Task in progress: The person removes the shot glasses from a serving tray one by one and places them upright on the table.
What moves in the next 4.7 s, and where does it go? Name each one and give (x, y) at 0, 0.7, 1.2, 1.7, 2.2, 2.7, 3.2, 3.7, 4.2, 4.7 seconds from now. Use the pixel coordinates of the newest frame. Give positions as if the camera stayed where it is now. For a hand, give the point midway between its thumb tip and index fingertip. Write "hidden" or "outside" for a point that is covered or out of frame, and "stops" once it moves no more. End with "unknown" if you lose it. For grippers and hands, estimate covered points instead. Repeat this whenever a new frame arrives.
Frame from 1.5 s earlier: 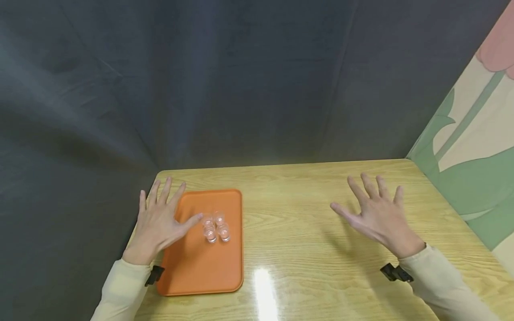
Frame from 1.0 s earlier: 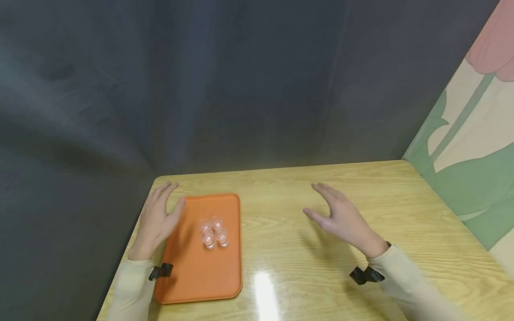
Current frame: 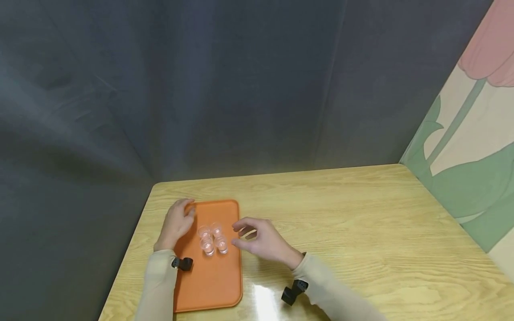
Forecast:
clear shot glass: (222, 245) (222, 245) (222, 243) (222, 243) (222, 243) (227, 240) (239, 234) (256, 225) (282, 213) (312, 209)
right hand: (238, 236) (228, 243) (225, 245) (225, 245) (226, 245) (231, 238) (243, 228) (261, 220) (288, 209) (317, 205)

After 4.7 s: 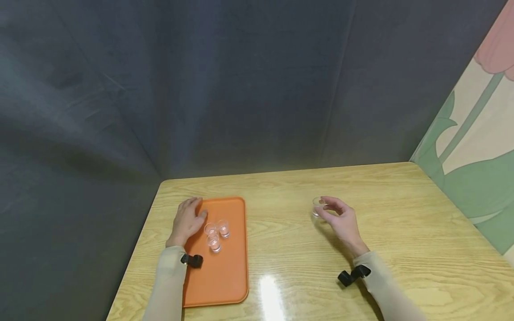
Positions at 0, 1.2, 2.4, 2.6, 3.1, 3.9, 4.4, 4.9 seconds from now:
clear shot glass: (318, 208) (354, 206) stops
right hand: (324, 203) (362, 202) (364, 190) (349, 190) (312, 194) (256, 210) (236, 221) (228, 227)

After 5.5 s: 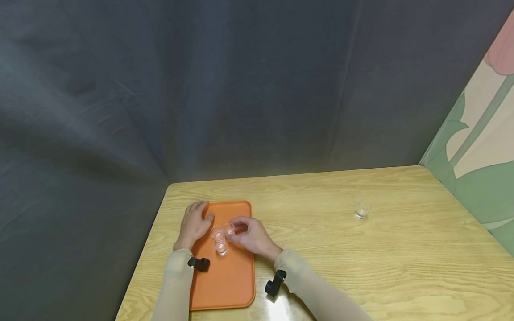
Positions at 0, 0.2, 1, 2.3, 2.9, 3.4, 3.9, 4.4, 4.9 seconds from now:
clear shot glass: (230, 231) (230, 230) (233, 230) (269, 217) (295, 214) (314, 216) (333, 218) (351, 216) (379, 209)
right hand: (233, 231) (233, 231) (237, 227) (273, 214) (300, 208) (320, 211) (339, 213) (359, 212) (385, 205)

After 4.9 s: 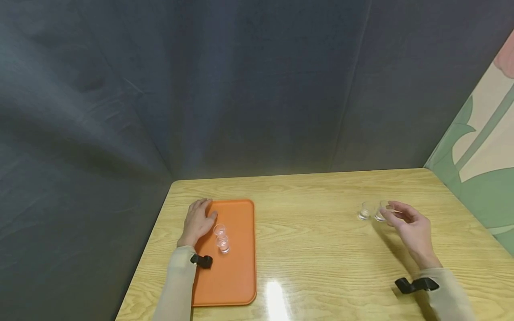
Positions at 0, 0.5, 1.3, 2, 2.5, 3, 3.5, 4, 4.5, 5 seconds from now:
right hand: (389, 207) (387, 211) (386, 212) (392, 199) (368, 196) (337, 204) (308, 214) (286, 221) (269, 225) (253, 231)

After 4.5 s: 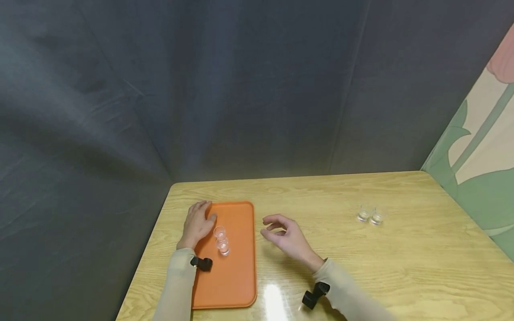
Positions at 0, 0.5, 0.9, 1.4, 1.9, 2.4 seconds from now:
right hand: (268, 227) (252, 233) (239, 238) (229, 243) stops

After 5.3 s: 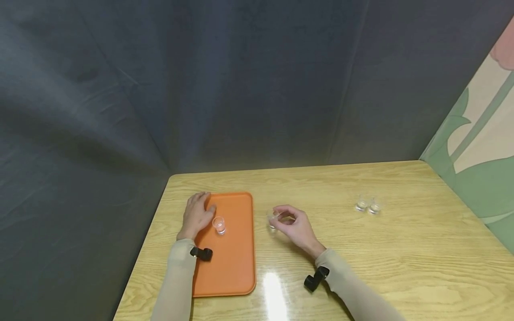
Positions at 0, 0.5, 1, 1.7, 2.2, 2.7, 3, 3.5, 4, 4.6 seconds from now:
clear shot glass: (273, 222) (296, 213) (323, 205) (344, 199) stops
right hand: (278, 216) (302, 208) (329, 200) (352, 196) (354, 197) (356, 195) (343, 199) (306, 210) (280, 216) (256, 222)

